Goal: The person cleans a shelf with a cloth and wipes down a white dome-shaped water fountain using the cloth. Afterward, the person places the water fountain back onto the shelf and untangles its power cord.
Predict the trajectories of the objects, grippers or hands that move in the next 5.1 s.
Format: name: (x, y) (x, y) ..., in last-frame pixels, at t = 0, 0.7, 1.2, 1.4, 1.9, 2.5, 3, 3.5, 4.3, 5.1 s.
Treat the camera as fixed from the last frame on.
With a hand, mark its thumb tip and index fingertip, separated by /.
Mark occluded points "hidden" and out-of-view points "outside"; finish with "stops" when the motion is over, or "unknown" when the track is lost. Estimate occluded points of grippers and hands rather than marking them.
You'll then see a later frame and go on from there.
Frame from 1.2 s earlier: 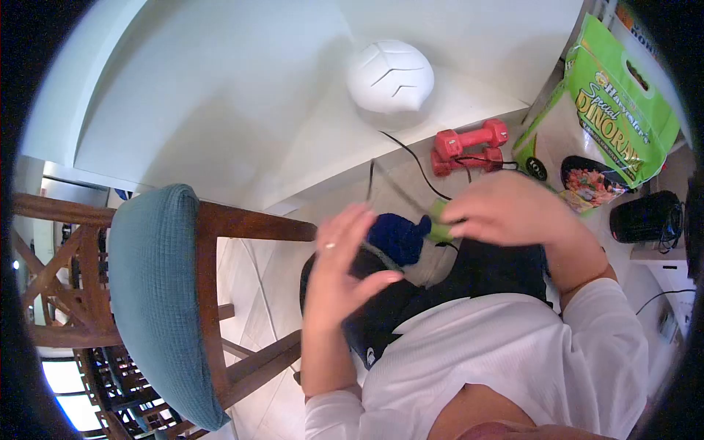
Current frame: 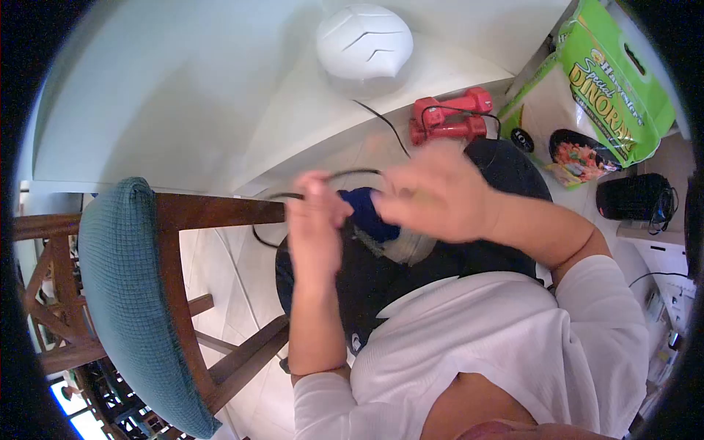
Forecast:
blue cloth: (368, 214) (359, 215) (405, 245) (403, 220) (424, 169) outside outside (415, 10) (503, 61) (585, 261)
black power cord with plug: (347, 172) (322, 149) (317, 155) (329, 154) (363, 140) (381, 147) (369, 142) (372, 145) (377, 147) (345, 167)
left hand: (314, 178)/(329, 179) (268, 170)/(283, 167) (268, 177)/(277, 175) (284, 168)/(291, 168) (332, 136)/(335, 137) (365, 140)/(369, 142) (356, 137)/(361, 139) (359, 140)/(364, 141) (360, 140)/(362, 144) (295, 169)/(302, 177)
right hand: (397, 214)/(383, 201) (379, 215)/(376, 213) (391, 219)/(382, 203) (398, 214)/(390, 210) (416, 107)/(413, 123) outside outside outside (490, 46)/(487, 43) (597, 260)/(573, 235)

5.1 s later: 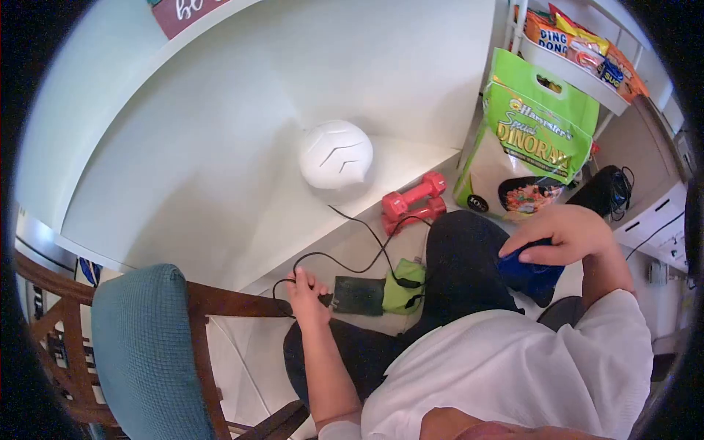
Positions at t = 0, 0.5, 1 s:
blue cloth: (530, 269) (476, 294) (476, 294)
black power cord with plug: (336, 262) (369, 273) (422, 298)
left hand: (296, 267)/(302, 273) (360, 282)/(355, 307) (425, 329)/(410, 355)
right hand: (528, 261)/(506, 255) (420, 284)/(399, 261) (412, 305)/(386, 302)

